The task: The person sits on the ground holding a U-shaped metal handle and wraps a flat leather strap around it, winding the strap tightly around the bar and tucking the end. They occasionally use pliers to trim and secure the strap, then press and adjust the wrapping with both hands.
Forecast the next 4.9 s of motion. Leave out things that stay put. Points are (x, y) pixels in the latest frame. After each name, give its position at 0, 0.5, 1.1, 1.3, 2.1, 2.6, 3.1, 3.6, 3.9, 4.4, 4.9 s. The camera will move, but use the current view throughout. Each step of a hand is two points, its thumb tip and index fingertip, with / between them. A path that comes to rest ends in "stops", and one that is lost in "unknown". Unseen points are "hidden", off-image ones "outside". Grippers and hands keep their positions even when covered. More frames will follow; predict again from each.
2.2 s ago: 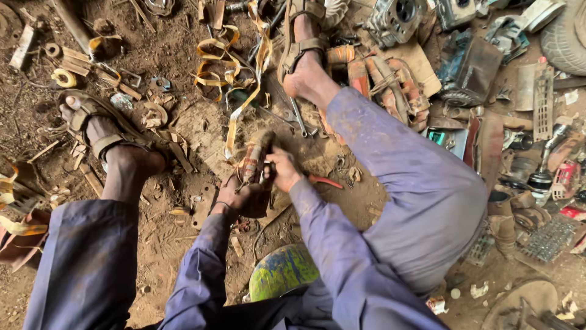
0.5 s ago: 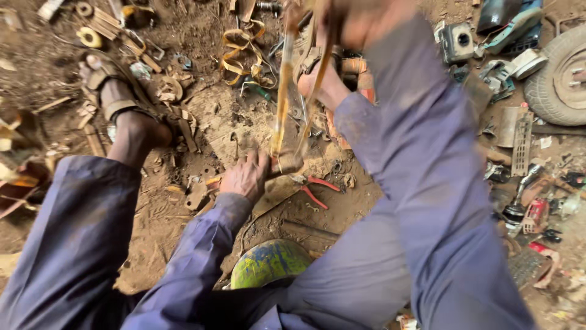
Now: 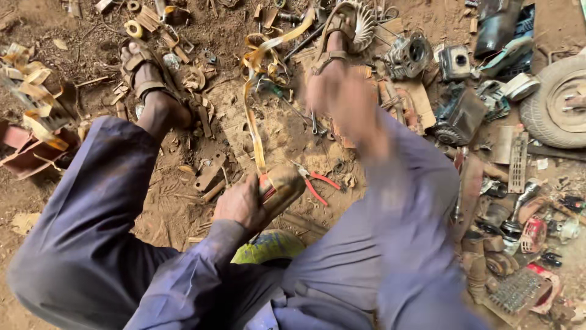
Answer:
U-shaped metal loop handle: (277, 190) (281, 182) (275, 201) (275, 206) (253, 193) (255, 196) (250, 212) (261, 204) (255, 199) stops
long flat yellow-tan strap: (251, 115) (251, 115) (284, 126) (269, 129) (266, 112) (273, 125) (257, 126) (264, 135) (207, 141) (245, 143) (138, 80)
left hand: (269, 195)/(253, 188) (281, 192)/(261, 170) (271, 190)/(261, 184) (262, 191)/(250, 192) (203, 169)/(203, 155) (260, 186)/(257, 190) (214, 144)/(215, 143) (251, 189)/(268, 170) (141, 104)/(132, 108) (219, 157)/(229, 120) (101, 97)/(73, 91)
right hand: (315, 91)/(315, 92) (292, 162)/(286, 160) (280, 177)/(275, 169) (275, 186)/(270, 175) (266, 186)/(267, 164) (265, 185)/(262, 167) (256, 206)/(249, 186) (270, 185)/(265, 169) (271, 188)/(271, 179) (276, 188)/(269, 174) (272, 189)/(274, 181)

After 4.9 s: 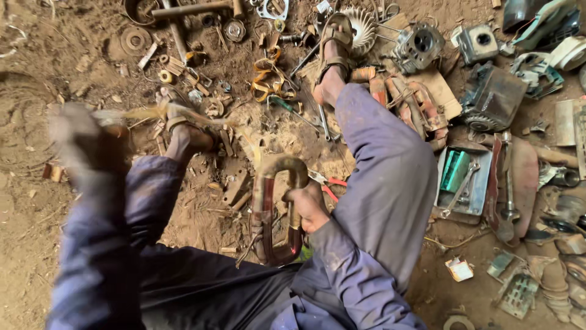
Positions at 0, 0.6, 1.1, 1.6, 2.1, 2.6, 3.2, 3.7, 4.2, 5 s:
U-shaped metal loop handle: (279, 208) (285, 192) (280, 195) (270, 190) (264, 205) (281, 189) (287, 179) (281, 176) stops
long flat yellow-tan strap: (160, 113) (209, 147) (209, 147) (204, 150) (189, 153) (192, 142) (208, 147) (209, 149) (202, 148) (198, 145)
red-handled pliers: (328, 183) (328, 183) (328, 183) (328, 183) (328, 183) (328, 183) (328, 183) (311, 169) (319, 175) (270, 193)
left hand: (132, 130)/(111, 128) (272, 191)/(277, 171) (266, 187)/(270, 185) (235, 183)/(239, 178) (251, 178)/(260, 168) (232, 161)/(229, 161) (261, 179)/(257, 181) (255, 185)/(247, 190) (250, 180)/(250, 185) (250, 176)/(250, 183)
right hand: (286, 196)/(287, 188) (286, 189)/(288, 181) (284, 195)/(288, 185) (278, 183)/(293, 168) (274, 201)/(267, 185) (287, 183)/(288, 172) (291, 158)/(295, 154) (320, 111)/(322, 111) (330, 176)/(339, 178) (274, 201)/(279, 205)

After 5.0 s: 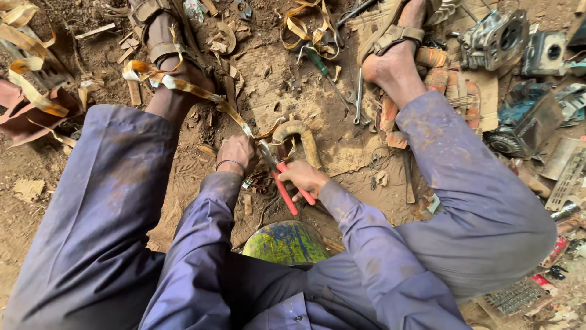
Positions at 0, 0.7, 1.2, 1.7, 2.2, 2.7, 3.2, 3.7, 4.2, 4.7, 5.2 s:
U-shaped metal loop handle: (295, 147) (295, 147) (295, 147) (295, 147) (295, 147) (292, 161) (313, 181) (377, 247) (389, 234) (387, 228) (376, 308)
long flat yellow-tan strap: (192, 90) (192, 90) (185, 87) (228, 175) (119, 155) (190, 51) (156, 44) stops
red-handled pliers: (283, 177) (276, 175) (280, 182) (300, 167) (334, 155) (332, 170) stops
left hand: (252, 140)/(248, 147) (256, 150)/(251, 154) (225, 128)/(223, 127) (245, 119)/(245, 108) (217, 87)/(211, 71) (218, 90)/(215, 63) (285, 168)/(281, 132) (321, 188)/(339, 131) (342, 179)/(347, 164) (362, 213)/(372, 209) (279, 100)/(280, 100)
right hand: (278, 178)/(281, 181) (268, 180)/(270, 179) (269, 186)/(270, 186) (297, 177)/(288, 171) (331, 150)/(333, 144) (303, 147)/(307, 131) (315, 154)/(319, 134) (366, 192)/(366, 150) (348, 200)/(362, 137) (333, 163)/(340, 134) (353, 250)/(335, 221)

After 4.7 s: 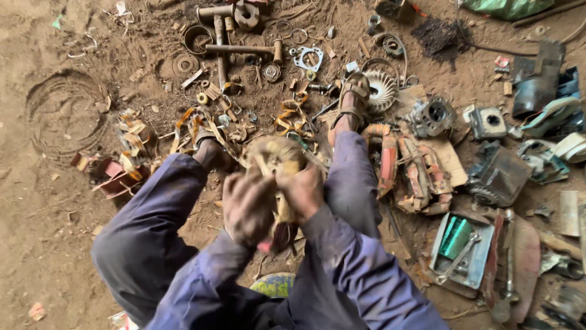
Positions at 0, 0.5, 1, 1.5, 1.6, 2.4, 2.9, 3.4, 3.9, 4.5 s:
U-shaped metal loop handle: (277, 183) (247, 220) (251, 212) (270, 184) (271, 183) (265, 186) (276, 179) (241, 235) (255, 220) (271, 193)
left hand: (276, 189)/(275, 179) (250, 148)/(254, 152) (273, 190)/(276, 190) (281, 199)/(277, 161) (288, 190)/(286, 158) (283, 178)/(287, 166) (284, 204)/(290, 199) (207, 92)/(217, 91) (268, 169)/(261, 161) (315, 195)/(299, 167)
right hand: (273, 175)/(278, 158) (276, 220)/(257, 192) (277, 209)/(259, 168) (275, 183)/(274, 155) (278, 184)/(277, 155) (290, 184)/(291, 155) (298, 159)/(304, 148) (294, 226)/(280, 183) (294, 212)/(286, 168) (304, 190)/(302, 149)

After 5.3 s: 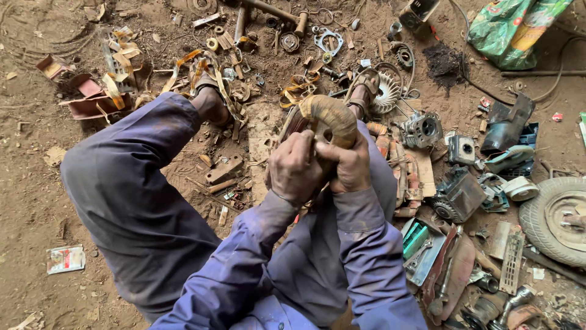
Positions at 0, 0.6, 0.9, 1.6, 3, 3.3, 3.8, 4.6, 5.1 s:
U-shaped metal loop handle: (316, 133) (309, 149) (296, 165) (307, 153) (311, 182) (309, 168) (305, 157) stops
left hand: (319, 146)/(311, 136) (253, 61)/(255, 54) (313, 43)/(313, 49) (258, 124)/(259, 123) (301, 132)/(292, 131) (306, 168)/(315, 154) (256, 129)/(252, 128) (265, 93)/(262, 95) (246, 106)/(243, 105)
right hand: (321, 146)/(325, 122) (316, 159)/(318, 124) (308, 186)/(304, 145) (322, 163)/(323, 122) (335, 193)/(332, 172) (332, 181)/(330, 164) (320, 170)/(315, 127) (308, 179)/(307, 137) (318, 176)/(310, 131)

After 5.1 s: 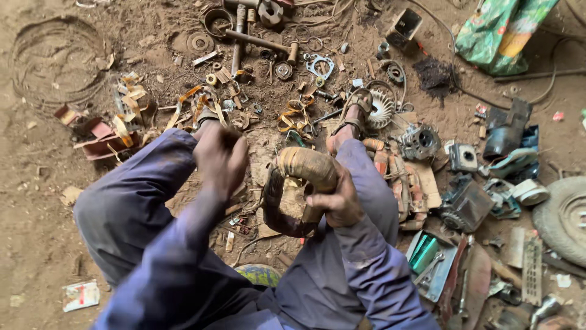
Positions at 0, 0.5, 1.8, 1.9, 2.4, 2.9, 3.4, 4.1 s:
U-shaped metal loop handle: (298, 186) (302, 181) (299, 209) (299, 203) (292, 186) (313, 173) (310, 181) (314, 148)
left hand: (243, 139)/(240, 138) (284, 172)/(279, 179) (283, 142)/(287, 150) (303, 179)/(303, 178) (260, 146)/(273, 127) (307, 175)/(298, 175) (299, 181)/(291, 184) (285, 214)/(283, 211)
right hand: (314, 202)/(303, 159) (306, 197)/(303, 160) (310, 231)/(311, 203) (309, 229)/(311, 202) (317, 201)/(298, 157) (317, 188)/(315, 152) (320, 186)/(313, 151) (326, 133)/(328, 129)

